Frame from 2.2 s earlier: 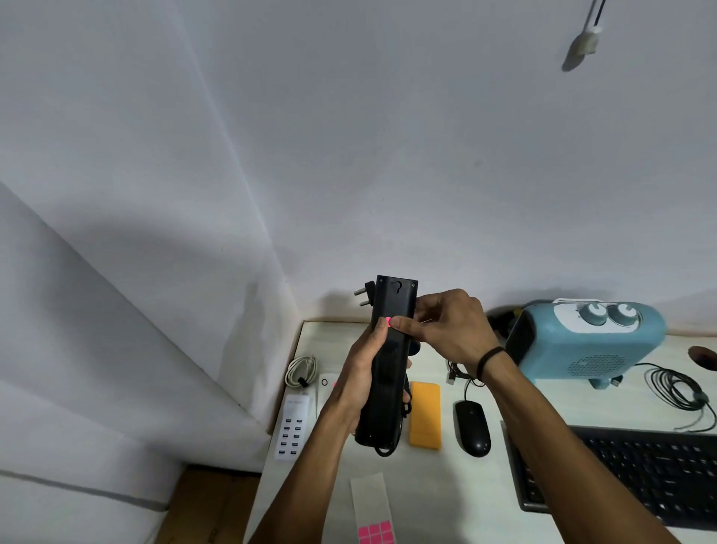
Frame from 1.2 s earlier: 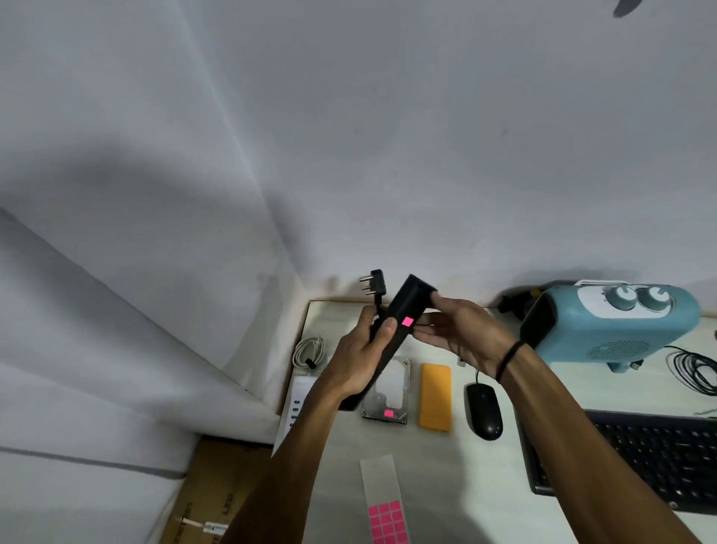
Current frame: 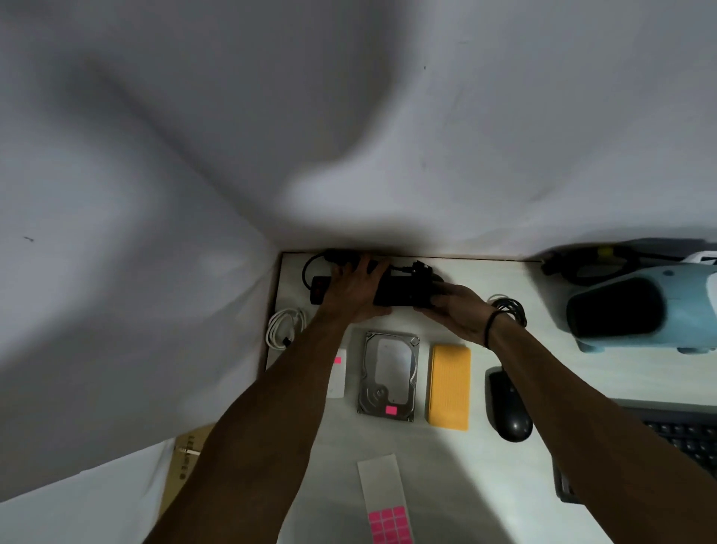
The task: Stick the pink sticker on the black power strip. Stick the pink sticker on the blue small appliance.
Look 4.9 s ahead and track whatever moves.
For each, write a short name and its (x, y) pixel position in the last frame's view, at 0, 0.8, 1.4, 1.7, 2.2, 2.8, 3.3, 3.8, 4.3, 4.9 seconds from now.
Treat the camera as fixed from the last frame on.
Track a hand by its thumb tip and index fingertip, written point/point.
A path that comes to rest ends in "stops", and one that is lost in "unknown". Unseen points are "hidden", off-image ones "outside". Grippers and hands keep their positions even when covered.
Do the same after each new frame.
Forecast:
black power strip: (375, 290) (371, 298) (368, 306) stops
pink sticker sheet: (387, 510) (387, 510) (387, 510) (392, 534) (390, 526) (408, 511) (438, 535) (461, 506) (437, 499) (443, 471)
small pink sticker: hidden hidden hidden hidden hidden hidden hidden (498, 515) outside outside
left hand: (388, 313)/(384, 263) (390, 324)/(389, 274) (386, 506)/(384, 480) outside/(381, 541) outside/(377, 536) (402, 537)/(397, 525) outside/(449, 536) (450, 527)/(457, 519) (427, 516)/(432, 515) (635, 427)/(619, 397)
right hand: (432, 304)/(420, 289) (424, 312)/(422, 298) (419, 484)/(416, 488) (410, 541)/outside (401, 530)/(401, 541) (417, 536)/(415, 514) outside/(443, 528) (510, 517)/(502, 524) outside outside

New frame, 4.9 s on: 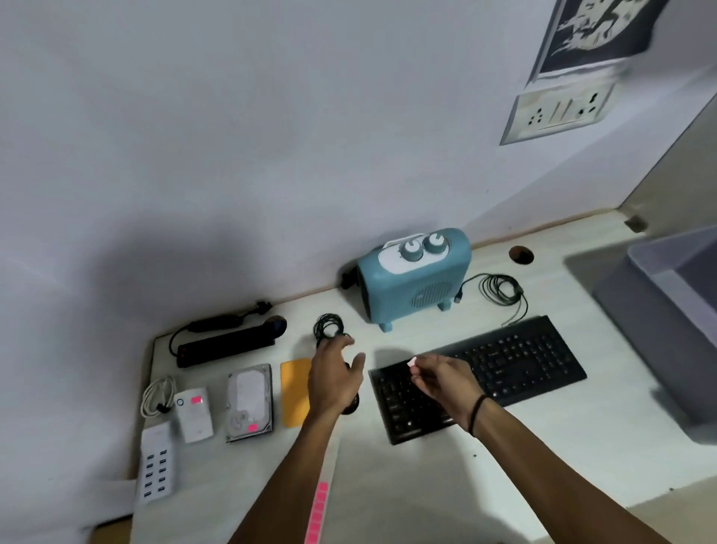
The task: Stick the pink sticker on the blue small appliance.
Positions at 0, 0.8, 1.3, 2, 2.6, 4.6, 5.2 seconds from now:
blue fan heater: (413, 277) (413, 273) (399, 264) (370, 321) (355, 334) (366, 380) (366, 298)
small pink sticker: (412, 362) (470, 315) (487, 270) (473, 258) (417, 289) (467, 412) hidden
left hand: (367, 347)/(358, 334) (453, 283)/(444, 236) (408, 242)/(376, 206) (329, 362)/(320, 321) (299, 383)/(300, 339) (291, 426)/(253, 323) (414, 318)/(410, 231)
right hand: (418, 359)/(415, 359) (472, 315)/(468, 315) (491, 273)/(490, 269) (474, 263)/(473, 254) (419, 295)/(418, 283) (328, 240)/(325, 265) (406, 203)/(402, 210)

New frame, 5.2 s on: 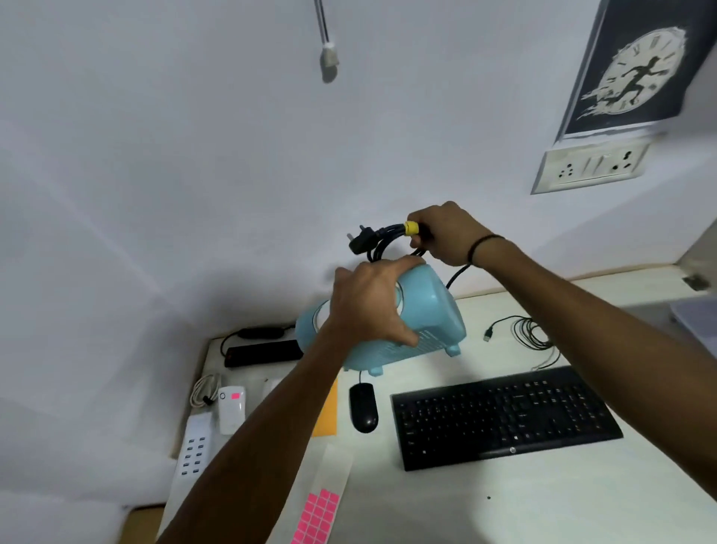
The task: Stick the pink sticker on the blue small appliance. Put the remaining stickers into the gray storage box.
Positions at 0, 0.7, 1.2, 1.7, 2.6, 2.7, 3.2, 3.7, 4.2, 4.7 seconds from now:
pink sticker sheet: (323, 502) hidden hidden hidden (332, 501) (336, 502) (343, 497) (427, 446) (667, 460) outside
blue fan heater: (387, 317) (427, 289) (421, 297) (422, 302) stops
left hand: (422, 336)/(426, 261) (462, 303)/(469, 257) (452, 308)/(452, 261) (422, 315)/(418, 267) (317, 507)/(302, 479) (305, 527)/(298, 496) outside/(296, 525) (399, 491)/(400, 479) outside outside
right hand: (427, 238)/(423, 243) (474, 250)/(465, 251) (463, 255)/(450, 255) (441, 268)/(425, 264) (330, 499)/(339, 486) (327, 513)/(335, 511) (309, 530)/(309, 534) (415, 483)/(421, 477) outside outside

